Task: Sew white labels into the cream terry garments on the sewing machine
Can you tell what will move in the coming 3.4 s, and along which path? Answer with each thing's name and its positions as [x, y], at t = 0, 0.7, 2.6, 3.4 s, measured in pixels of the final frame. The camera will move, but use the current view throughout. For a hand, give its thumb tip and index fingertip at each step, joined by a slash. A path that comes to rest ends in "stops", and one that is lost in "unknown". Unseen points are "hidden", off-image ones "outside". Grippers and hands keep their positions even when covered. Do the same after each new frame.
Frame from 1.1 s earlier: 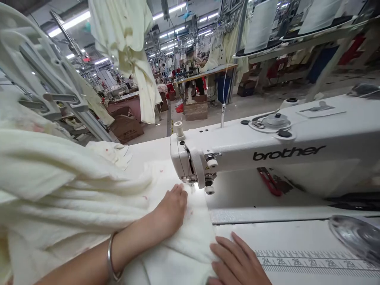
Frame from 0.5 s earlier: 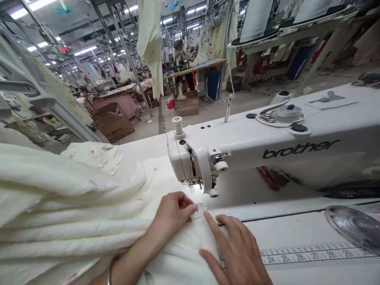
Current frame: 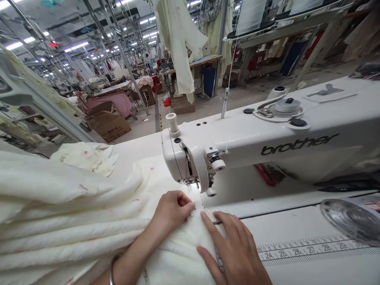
small white label: [197, 208] [197, 208] [190, 195] [188, 191]
left hand: [193, 205]/[191, 208] [195, 245]/[201, 215] [186, 224]/[192, 204] [183, 217]/[190, 198]
right hand: [202, 243]/[204, 214] [203, 243]/[204, 214] [200, 184]/[196, 181] [211, 210]/[191, 196]

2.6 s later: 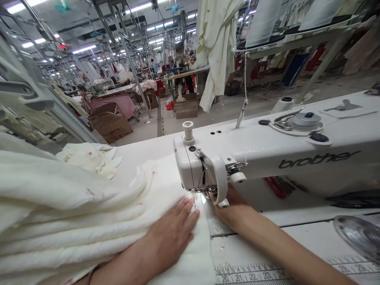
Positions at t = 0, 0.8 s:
left hand: [192, 233]/[198, 213] [188, 226]/[196, 207]
right hand: [206, 192]/[202, 188] [218, 220]/[197, 204]

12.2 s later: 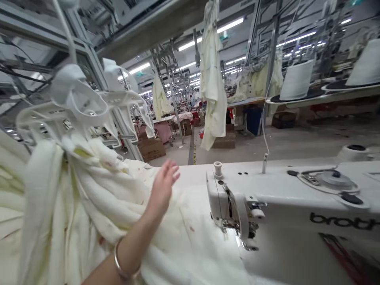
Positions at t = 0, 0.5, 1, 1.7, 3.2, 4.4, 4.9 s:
cream terry garment: [122, 210] [122, 210] [122, 210] [122, 210] [154, 227] stops
small white label: [150, 132] [153, 133] outside outside [232, 255] stops
left hand: [173, 168]/[174, 160] [162, 140]/[163, 141] outside outside [228, 248]/[226, 254] outside/[238, 264] outside/[238, 265]

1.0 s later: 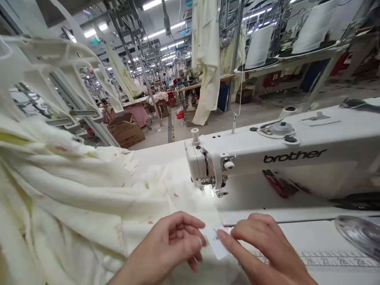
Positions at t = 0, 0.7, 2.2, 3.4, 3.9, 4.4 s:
cream terry garment: [101, 210] [101, 210] [137, 205] [137, 205] [137, 204] [134, 201]
small white label: [217, 241] [206, 243] [209, 205] [210, 204] [210, 205] [204, 195]
left hand: [206, 238]/[207, 230] [211, 234]/[203, 237] [206, 202]/[204, 207] [204, 229]/[213, 210] [204, 228]/[213, 211] [199, 219]/[208, 204]
right hand: [237, 250]/[216, 236] [211, 235]/[216, 253] [220, 228]/[215, 209] stops

